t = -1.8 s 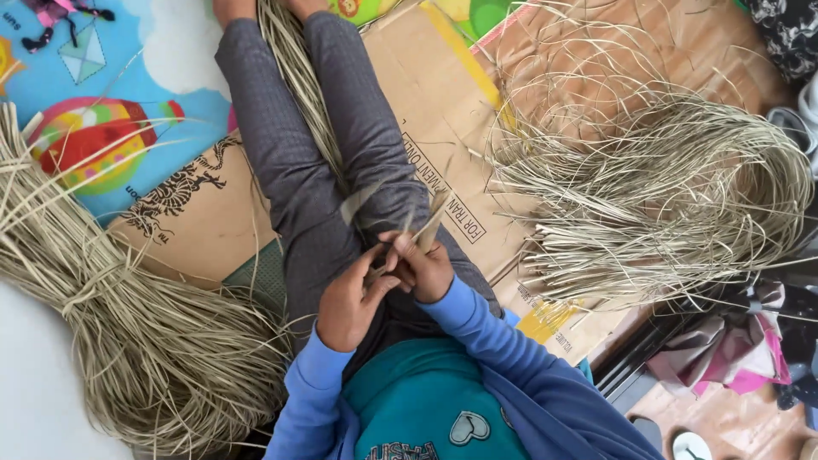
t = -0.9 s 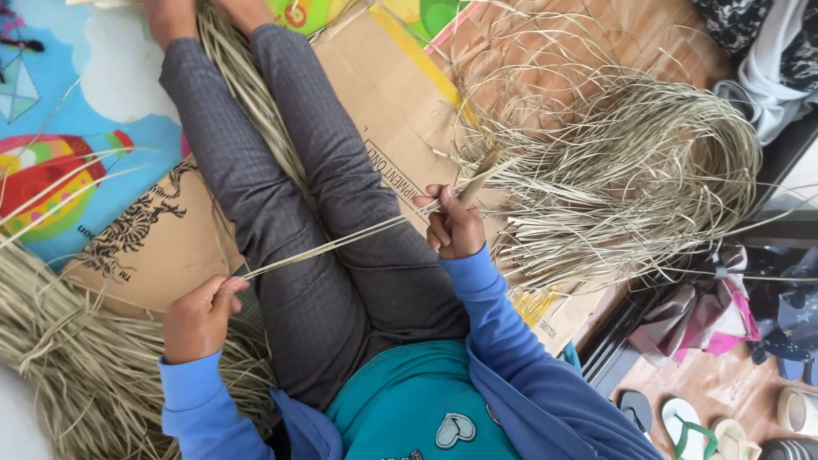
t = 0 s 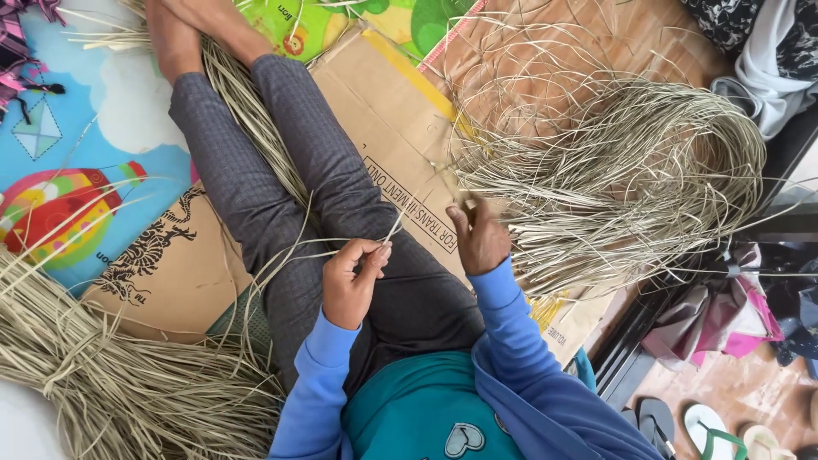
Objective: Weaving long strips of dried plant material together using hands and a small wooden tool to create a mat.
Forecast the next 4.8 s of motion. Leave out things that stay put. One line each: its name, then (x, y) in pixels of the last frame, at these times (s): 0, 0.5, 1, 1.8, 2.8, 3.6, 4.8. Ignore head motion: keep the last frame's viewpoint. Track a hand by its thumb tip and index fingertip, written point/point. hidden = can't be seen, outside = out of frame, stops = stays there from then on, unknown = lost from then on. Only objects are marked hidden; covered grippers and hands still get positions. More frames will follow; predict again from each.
small flat wooden tool: (460, 198) (392, 235) (542, 190) (452, 237) (462, 194) (463, 233) (463, 233)
long dried leaf strip: (335, 243) (330, 242) (321, 231) (375, 248) (310, 269) (331, 276) (394, 260)
left hand: (387, 248)/(391, 250) (383, 250)/(381, 261) (322, 241)/(323, 248) (369, 254)/(365, 265) (306, 343)/(237, 297) (358, 303)/(359, 299) (381, 320)/(400, 288)
right hand: (450, 207)/(472, 194) (409, 242)/(412, 271) (548, 197)/(521, 245) (446, 226)/(456, 256) (450, 219)/(458, 214) (368, 301)/(341, 270) (351, 349)/(329, 293)

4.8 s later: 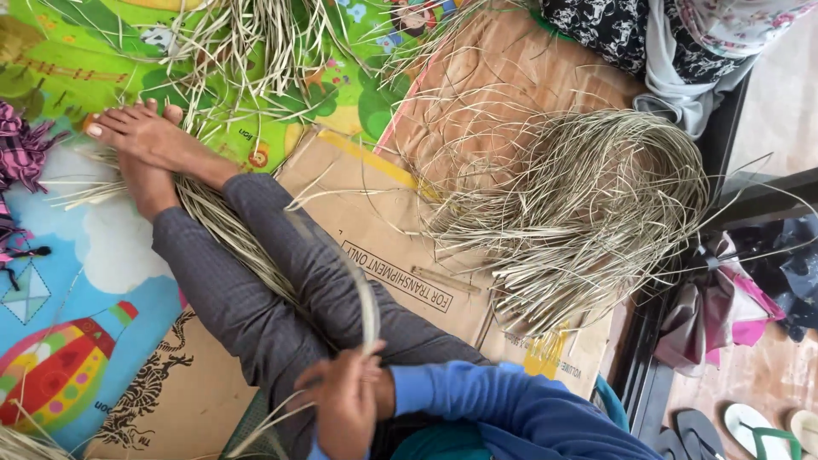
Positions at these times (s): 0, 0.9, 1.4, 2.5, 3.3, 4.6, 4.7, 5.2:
small flat wooden tool: (441, 279) (441, 279) (441, 279) (421, 280) (394, 306) (423, 357) (423, 349) (396, 366)
long dried leaf strip: (368, 319) (281, 321) (305, 369) (364, 312) (379, 323) (399, 421) (398, 417) (305, 425)
left hand: (366, 380)/(376, 345) (253, 399)/(257, 388) (365, 352)/(361, 356) (363, 320)/(371, 323) (376, 325)/(385, 329) outside outside (368, 432)/(372, 432)
right hand: (346, 418)/(314, 367) (369, 309)/(362, 302) (378, 345)/(372, 346) (426, 288)/(431, 280) (390, 316)/(387, 311) (435, 361)/(451, 393) (438, 355)/(453, 388) (406, 366)/(421, 399)

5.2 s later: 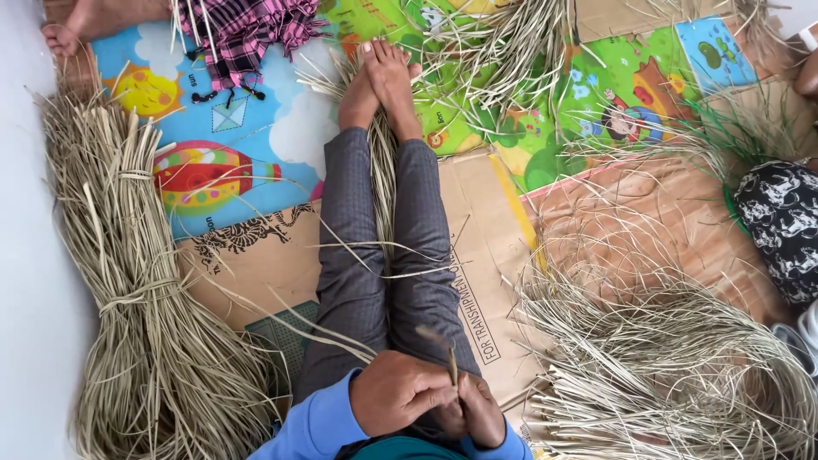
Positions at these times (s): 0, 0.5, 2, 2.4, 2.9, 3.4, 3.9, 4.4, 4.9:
small flat wooden tool: (454, 369) (484, 356) (415, 292) (448, 308) (442, 316) (434, 316) (441, 312) (448, 318) (431, 307)
long dried leaf strip: (373, 354) (448, 378) (441, 304) (434, 350) (443, 359) (442, 344) (445, 347) (444, 352) (444, 335)
left hand: (449, 396)/(446, 399) (419, 381)/(415, 384) (415, 331)/(410, 323) (419, 360)/(412, 363) (431, 364)/(432, 357) (431, 358)/(426, 353) (434, 361)/(429, 355) (433, 360)/(423, 359) (431, 350)/(425, 348)
right hand: (468, 375)/(459, 412) (498, 367)/(487, 402) (424, 317)/(420, 327) (394, 68)/(396, 55) (388, 65)/(390, 54) (392, 66)/(394, 50) (393, 69)/(393, 53) (390, 64)/(395, 54) (387, 55)/(392, 45)

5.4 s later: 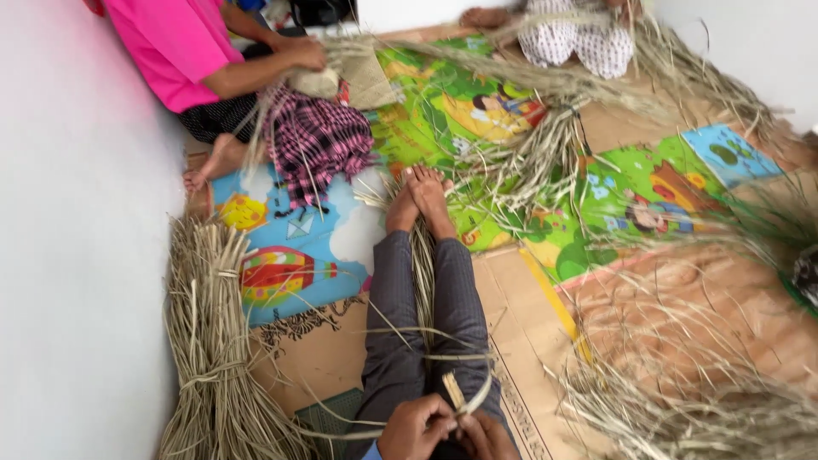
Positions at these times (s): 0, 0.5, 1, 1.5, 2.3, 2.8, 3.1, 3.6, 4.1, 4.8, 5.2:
small flat wooden tool: (454, 392) (479, 375) (477, 382) (477, 392) (478, 397) (541, 395) (537, 414) stops
long dried leaf strip: (468, 408) (470, 407) (473, 410) (473, 422) (464, 435) (437, 393) (450, 383) (463, 388) (440, 372) (501, 387) (512, 391)
left hand: (449, 424)/(444, 425) (462, 413)/(462, 413) (467, 420)/(464, 421) (472, 430)/(465, 429) (460, 441)/(458, 438) (426, 407)/(428, 408) (440, 392)/(443, 399) (462, 396)/(460, 376) (476, 396)/(475, 383) (389, 354)/(393, 349) (368, 351)/(373, 344)
right hand: (460, 393)/(454, 394) (473, 412)/(475, 433) (472, 416)/(466, 434) (473, 425)/(471, 454) (475, 434)/outside (531, 422)/(535, 427) (534, 443)/(549, 428) (499, 401)/(496, 403) (485, 397)/(476, 371) (696, 437)/(666, 420) (755, 452)/(729, 445)

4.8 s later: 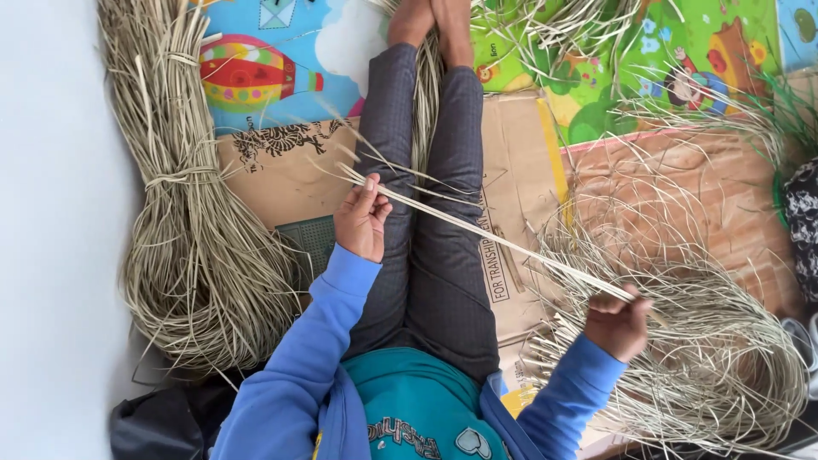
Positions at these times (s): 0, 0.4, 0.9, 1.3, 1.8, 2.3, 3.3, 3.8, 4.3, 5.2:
long dried leaf strip: (486, 235) (499, 243) (430, 227) (431, 234) (446, 233) (413, 183) (439, 242) (472, 266) (453, 232) (387, 225)
left hand: (369, 183)/(374, 177) (344, 176)/(351, 168) (447, 242)/(451, 238) (454, 252)/(456, 248) (415, 217)/(417, 211) (226, 119)/(214, 92) (404, 229)/(414, 227) (451, 274)/(450, 278) (327, 197)/(334, 204) (179, 197)/(173, 162)
right hand: (653, 303)/(633, 286) (703, 324)/(685, 317) (479, 268)/(450, 233) (481, 259)/(461, 236) (505, 249)/(494, 239) (518, 260)/(517, 247) (485, 250)/(472, 240) (472, 256)/(451, 267) (555, 263)/(552, 257) (554, 268)/(553, 257)

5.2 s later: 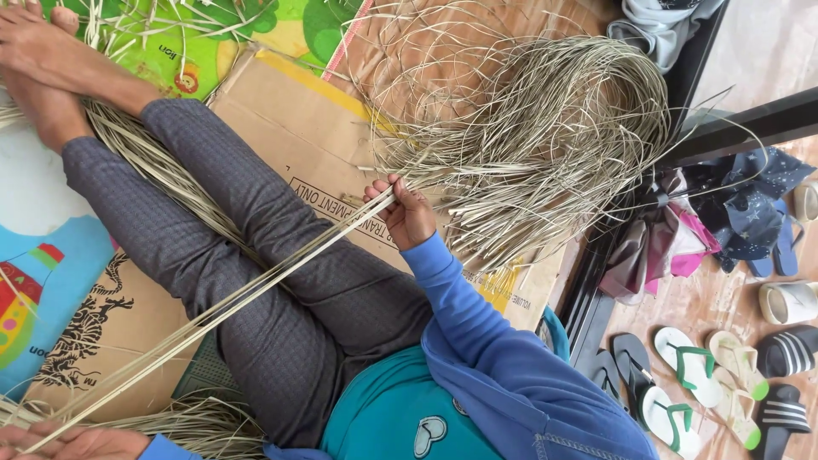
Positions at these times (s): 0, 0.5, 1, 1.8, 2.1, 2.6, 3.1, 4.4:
long dried leaf strip: (236, 300) (233, 316) (237, 299) (273, 240) (177, 235) (242, 257) (313, 249) (237, 315)
right hand: (402, 183)/(392, 177) (409, 177)/(402, 169) (415, 164)/(408, 159) (476, 131)/(464, 129) (480, 113)/(463, 117) (286, 244)/(238, 255) (308, 242)/(298, 256) (390, 156)/(381, 149)

